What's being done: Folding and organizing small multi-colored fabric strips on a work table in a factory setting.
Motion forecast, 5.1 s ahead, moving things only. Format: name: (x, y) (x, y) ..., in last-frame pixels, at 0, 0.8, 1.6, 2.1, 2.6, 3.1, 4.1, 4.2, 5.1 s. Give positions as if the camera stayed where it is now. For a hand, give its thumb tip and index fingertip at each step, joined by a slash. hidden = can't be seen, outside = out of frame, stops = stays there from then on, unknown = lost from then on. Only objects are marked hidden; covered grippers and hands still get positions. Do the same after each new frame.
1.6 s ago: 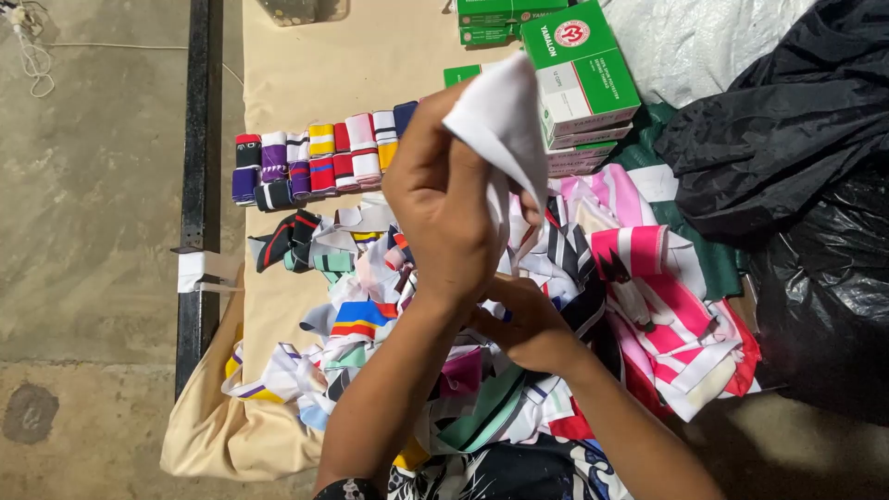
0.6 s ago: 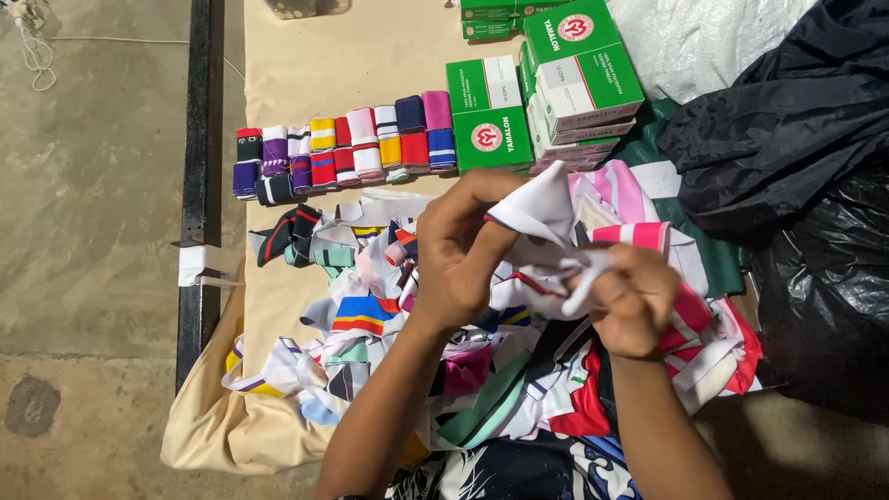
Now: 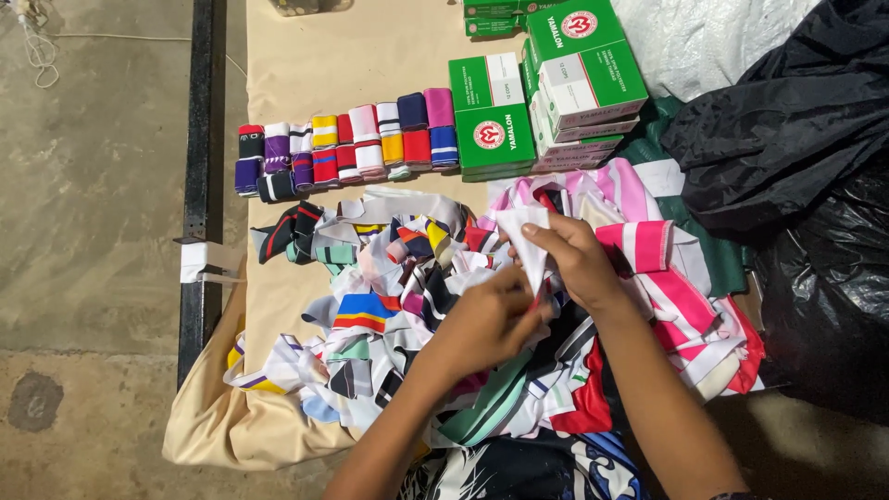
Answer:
white fabric strip with dark red stripe: (528, 247) (492, 243) (501, 243) (509, 244) (505, 249) (503, 254) (503, 240) stops
left hand: (544, 317)/(532, 318) (489, 224)/(485, 210) (497, 238)/(493, 214) (501, 240)/(498, 223) (486, 238)/(491, 226) (480, 233)/(495, 224) (494, 236)/(492, 219) (505, 243)/(499, 224) (499, 245)/(491, 231)
right hand: (522, 232)/(508, 235) (506, 239)/(532, 276) (513, 236)/(507, 217) (520, 235)/(524, 254) (524, 242)/(511, 241) (527, 242)/(509, 240) (514, 241)/(508, 238) (521, 241)/(515, 237) (515, 239)/(508, 233)

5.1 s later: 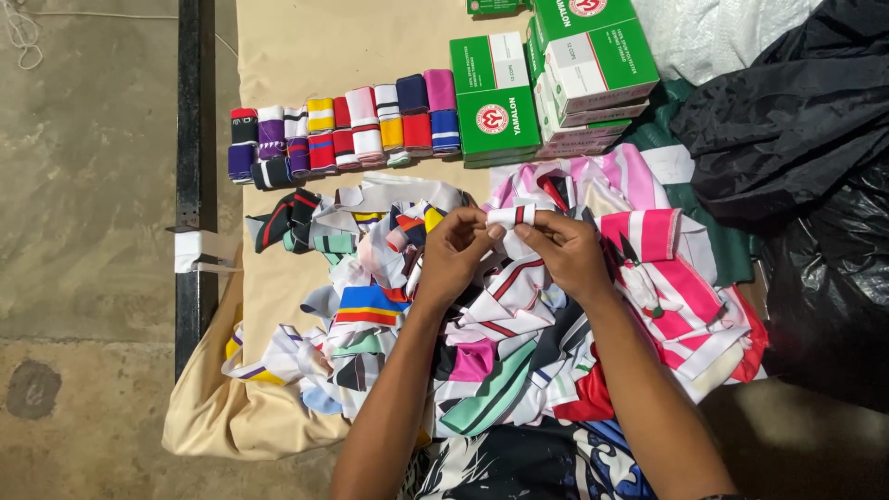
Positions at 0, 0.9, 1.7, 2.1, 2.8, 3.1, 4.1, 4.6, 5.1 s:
white fabric strip with dark red stripe: (511, 225) (517, 241) (514, 235) (526, 229) (553, 211) (539, 212) (516, 243) (508, 237) (507, 224)
left hand: (502, 233)/(494, 219) (500, 226)/(503, 216) (501, 228)/(503, 218) (526, 250)/(511, 221) (567, 312)/(552, 299) (531, 233)/(514, 224) (498, 234)/(506, 218) (508, 231)/(506, 216) (507, 228)/(499, 221)
right hand: (519, 227)/(511, 221) (538, 237)/(515, 233) (519, 229)/(514, 213) (530, 223)/(528, 217) (556, 194)/(558, 192) (535, 211)/(538, 206) (535, 229)/(517, 227) (527, 233)/(516, 225) (521, 229)/(513, 217)

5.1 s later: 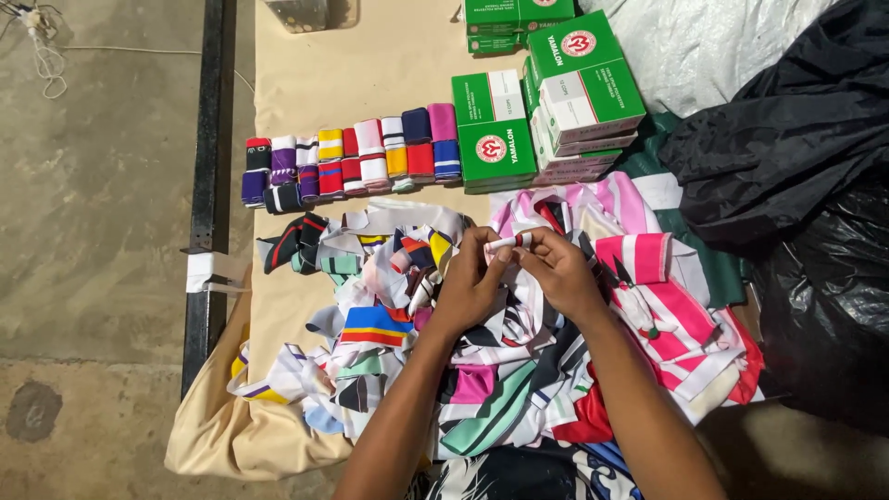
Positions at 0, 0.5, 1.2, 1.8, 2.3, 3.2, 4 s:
left hand: (506, 251)/(498, 244) (505, 245)/(499, 244) (494, 255)/(499, 241) (504, 256)/(495, 226) (500, 252)/(496, 245) (506, 256)/(499, 253) (495, 252)/(492, 240)

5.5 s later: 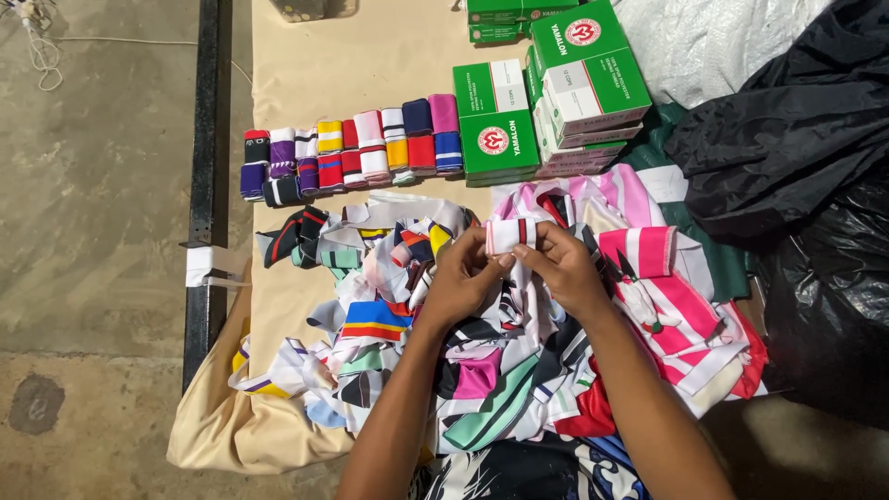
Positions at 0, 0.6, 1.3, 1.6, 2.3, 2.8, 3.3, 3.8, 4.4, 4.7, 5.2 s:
white fabric strip with dark red stripe: (511, 237) (512, 255) (517, 248) (517, 246) (502, 250) (509, 247) (516, 252) (519, 252) (512, 249) (513, 248) (557, 232)
left hand: (509, 256)/(506, 237) (488, 248)/(499, 234) (511, 260)/(506, 252) (509, 260)/(504, 248) (513, 251)/(492, 236) (503, 257)/(498, 244) (505, 263)/(503, 243) (497, 255)/(498, 236) (504, 250)/(504, 241) (503, 248)/(500, 235) (551, 287)/(531, 296)
right hand: (515, 250)/(512, 242) (525, 254)/(512, 249) (524, 254)/(519, 231) (523, 253)/(520, 225) (513, 256)/(507, 243) (522, 248)/(512, 232) (528, 259)/(518, 240) (535, 253)/(526, 242) (533, 244)/(520, 223) (518, 255)/(508, 249) (577, 208)/(577, 196)

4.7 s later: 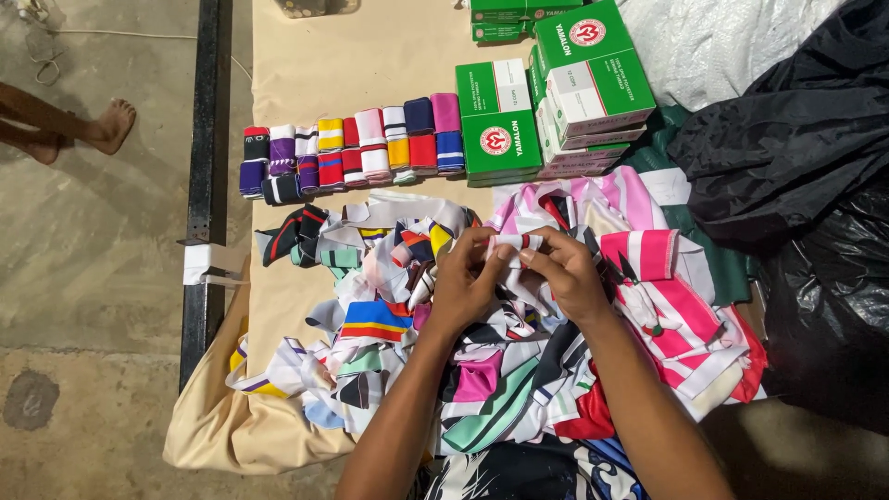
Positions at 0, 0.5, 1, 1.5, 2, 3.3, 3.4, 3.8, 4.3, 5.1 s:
white fabric strip with dark red stripe: (515, 247) (561, 231) (573, 214) (582, 209) (516, 237) (516, 240) (516, 241) (517, 251) (519, 245) (510, 244)
left hand: (506, 247)/(503, 234) (555, 287)/(534, 295) (564, 332)/(535, 325) (551, 329)/(527, 328) (516, 235)/(512, 229) (506, 249)/(508, 233) (505, 250)/(509, 233) (501, 248)/(502, 226) (508, 247)/(513, 247) (509, 246)/(510, 238)
right hand: (520, 254)/(511, 248) (581, 207)/(581, 195) (597, 187)/(596, 181) (609, 187)/(609, 181) (531, 240)/(522, 229) (526, 249)/(519, 239) (527, 250)/(519, 238) (535, 249)/(527, 239) (535, 245)/(532, 217) (531, 236)/(521, 235)

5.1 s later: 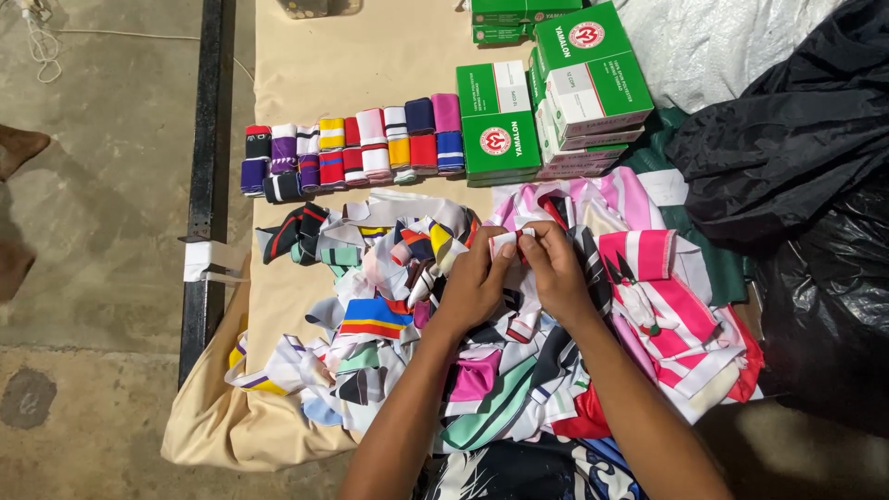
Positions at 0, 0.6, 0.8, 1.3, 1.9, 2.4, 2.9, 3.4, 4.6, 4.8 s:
right hand: (531, 237)/(521, 235) (524, 241)/(517, 240) (526, 239)/(521, 240) (524, 246)/(512, 254) (528, 248)/(521, 236) (545, 258)/(519, 234) (525, 247)/(518, 234) (515, 252)/(506, 242) (535, 256)/(519, 240) (527, 247)/(525, 210)

